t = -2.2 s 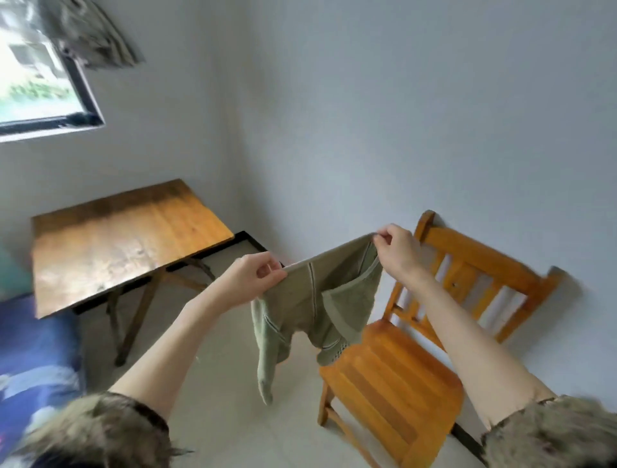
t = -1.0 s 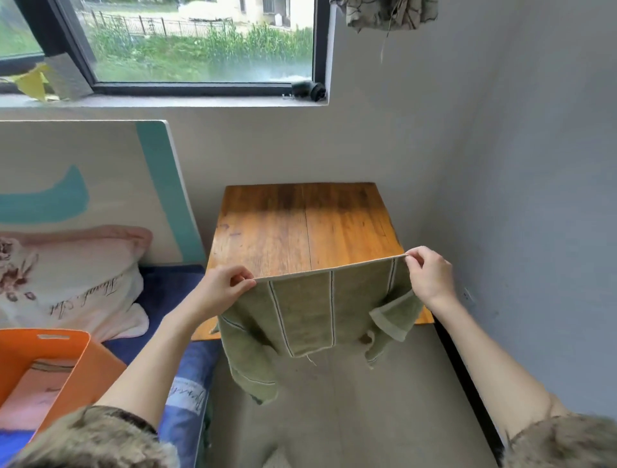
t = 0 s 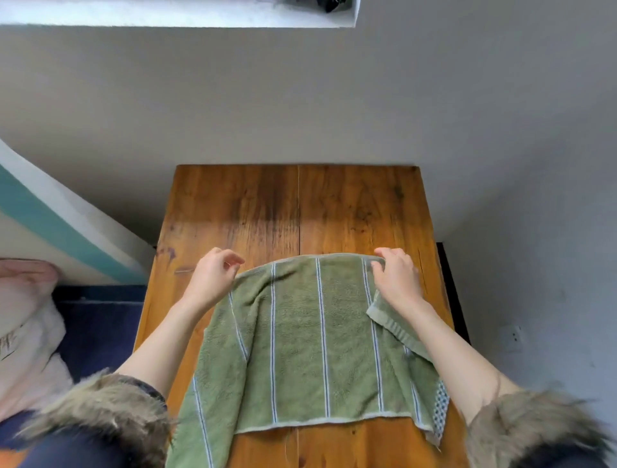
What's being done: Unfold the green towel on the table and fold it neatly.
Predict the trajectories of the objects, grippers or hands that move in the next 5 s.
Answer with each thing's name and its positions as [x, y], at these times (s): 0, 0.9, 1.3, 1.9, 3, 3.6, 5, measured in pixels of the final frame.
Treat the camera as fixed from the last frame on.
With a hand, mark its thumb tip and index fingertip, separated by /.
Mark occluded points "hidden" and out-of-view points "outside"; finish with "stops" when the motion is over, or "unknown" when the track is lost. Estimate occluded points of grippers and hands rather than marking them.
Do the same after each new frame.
green striped towel: [310, 340] [277, 337] [273, 336] [275, 337] [268, 332] [265, 331] [285, 328]
left hand: [238, 261]/[243, 261] [188, 295]/[188, 297] [187, 309]/[189, 306] [203, 322]/[202, 322] [166, 289]/[164, 291] [202, 322]/[189, 280] [376, 329]/[370, 298]
right hand: [376, 258]/[377, 248] [257, 332]/[274, 291] [258, 333]/[275, 290] [259, 333]/[276, 291] [259, 333]/[275, 290] [253, 329]/[275, 288] [393, 325]/[396, 313]

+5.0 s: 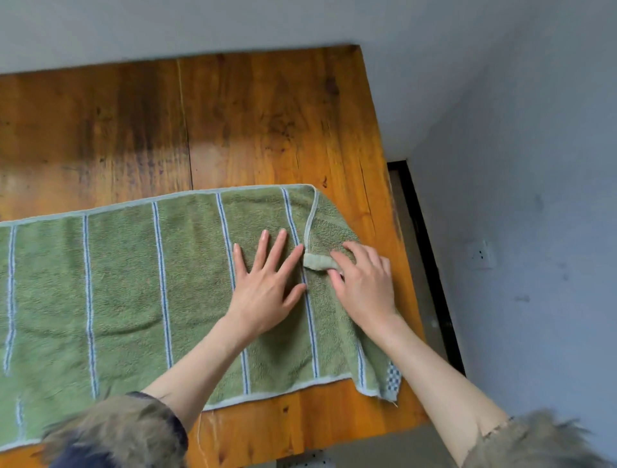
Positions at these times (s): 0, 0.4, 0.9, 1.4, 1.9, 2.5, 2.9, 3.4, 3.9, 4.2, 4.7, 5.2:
green striped towel: [178, 301] [218, 300] [241, 292] [196, 308] [182, 306] [116, 324] [11, 369] outside [84, 322] [131, 318] [183, 349] [183, 346]
left hand: [306, 282]/[299, 243] [338, 263]/[328, 222] [370, 265]/[363, 217] [325, 279]/[333, 283] [339, 283]/[338, 285] [202, 295]/[213, 298] outside outside [66, 363]/[30, 321] [78, 344]/[83, 286] [119, 307]/[145, 285] [79, 292]/[71, 288]
right hand: [330, 273]/[334, 257] [396, 184]/[411, 201] [409, 253]/[410, 259] [365, 254]/[354, 255] [380, 181]/[388, 195] [253, 170]/[254, 191] [5, 191]/[17, 211] outside [84, 283]/[85, 232] [154, 289]/[171, 235] [247, 280]/[267, 276] [226, 230]/[236, 214]

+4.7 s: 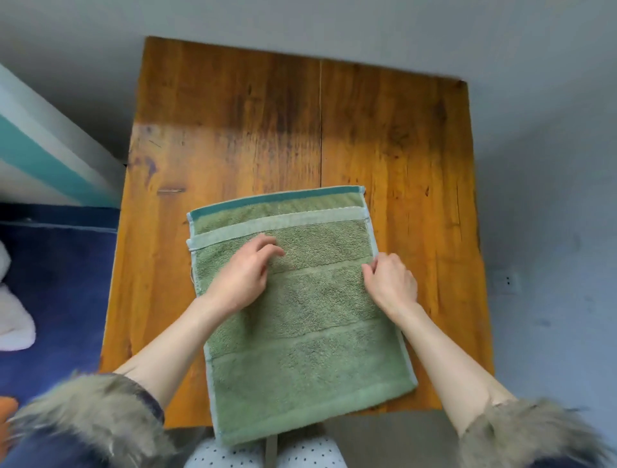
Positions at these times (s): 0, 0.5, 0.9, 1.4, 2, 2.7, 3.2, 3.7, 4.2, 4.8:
green striped towel: [299, 309] [300, 306] [304, 323] [304, 307] [300, 299] [301, 315] [343, 175] [367, 47] [335, 86] [328, 177]
left hand: [262, 262]/[282, 248] [218, 243]/[208, 238] [208, 252]/[204, 259] [207, 213]/[203, 217] [217, 219]/[211, 217] [198, 215]/[198, 219] [58, 26]/[67, 12] unknown
right hand: [366, 260]/[376, 260] [349, 216]/[356, 204] [381, 226]/[379, 227] [371, 194]/[370, 196] [349, 195]/[351, 199] [387, 206]/[387, 209] [595, 67]/[595, 58] outside outside [479, 190]/[461, 192]

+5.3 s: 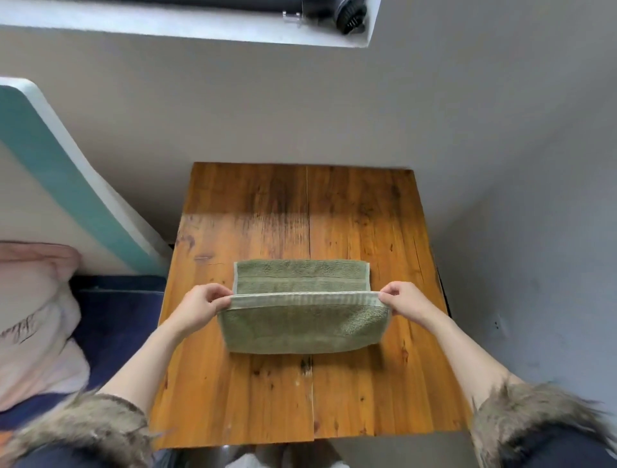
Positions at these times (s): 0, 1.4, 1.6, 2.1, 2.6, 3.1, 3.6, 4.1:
green striped towel: [304, 309] [301, 296] [301, 296] [301, 296] [301, 296] [298, 296] [300, 287] [319, 291]
left hand: [231, 297]/[235, 299] [283, 312]/[281, 289] [267, 293]/[266, 270] [238, 284]/[229, 269] [242, 290]/[233, 294] [239, 302]/[242, 284] [268, 277]/[265, 258] [338, 290]/[337, 271]
right hand: [379, 295]/[377, 301] [319, 306]/[324, 284] [331, 287]/[342, 265] [327, 281]/[339, 259] [292, 310]/[302, 286] [284, 308]/[294, 283] [321, 303]/[320, 295] [356, 313]/[350, 307]

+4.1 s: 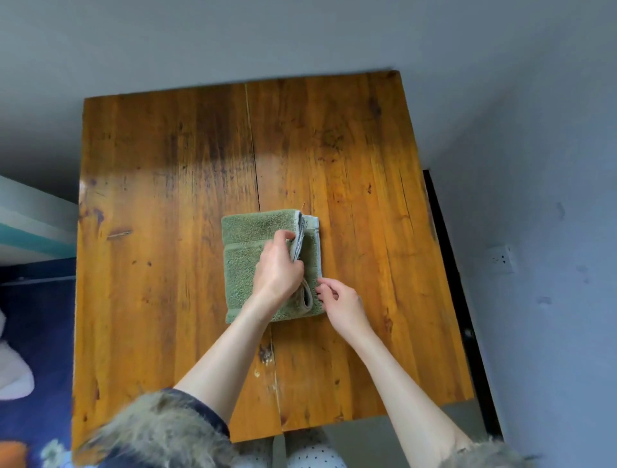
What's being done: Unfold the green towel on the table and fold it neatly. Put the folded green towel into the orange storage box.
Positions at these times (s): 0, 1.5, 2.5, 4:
green striped towel: [270, 263] [277, 267] [276, 268] outside
left hand: [294, 260]/[293, 233] [295, 287]/[286, 253] [237, 267]/[223, 251] outside
right hand: [323, 284]/[317, 275] [313, 234]/[312, 235] [312, 253]/[325, 252] outside

